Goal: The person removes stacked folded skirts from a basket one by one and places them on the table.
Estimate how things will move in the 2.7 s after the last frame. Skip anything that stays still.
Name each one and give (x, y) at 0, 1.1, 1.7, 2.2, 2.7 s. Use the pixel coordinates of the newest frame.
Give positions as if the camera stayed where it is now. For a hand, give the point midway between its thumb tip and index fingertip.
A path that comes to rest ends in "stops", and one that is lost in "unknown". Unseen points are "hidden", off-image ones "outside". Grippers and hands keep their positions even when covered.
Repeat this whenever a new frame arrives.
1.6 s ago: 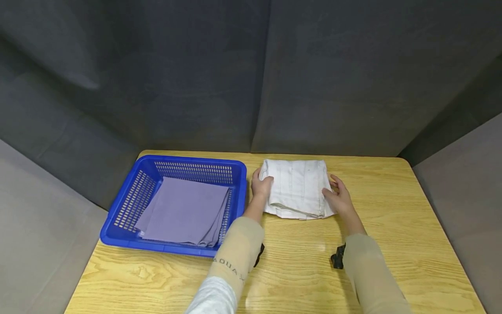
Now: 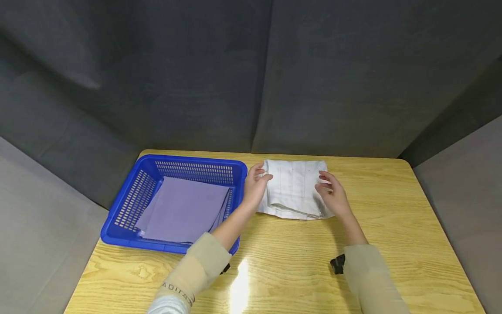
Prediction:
left hand: (275, 169) (239, 177) (210, 175) (194, 177) (184, 179)
right hand: (323, 177) (299, 180) (283, 180) (266, 182) (254, 181)

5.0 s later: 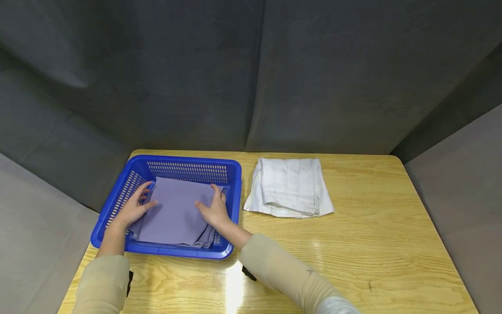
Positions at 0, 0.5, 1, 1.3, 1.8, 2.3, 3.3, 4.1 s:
right hand: (213, 192) (217, 194) (219, 196) (220, 197) (219, 200) (220, 200) (219, 199) (219, 193)

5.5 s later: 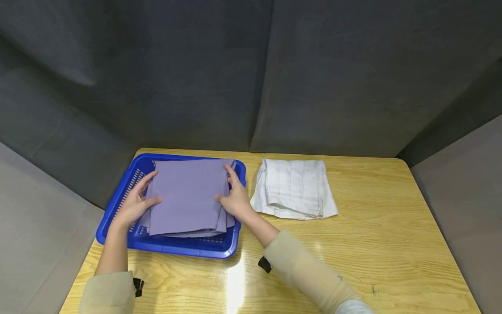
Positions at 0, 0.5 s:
folded purple skirt: (187, 197) (199, 194)
right hand: (229, 179) (239, 176)

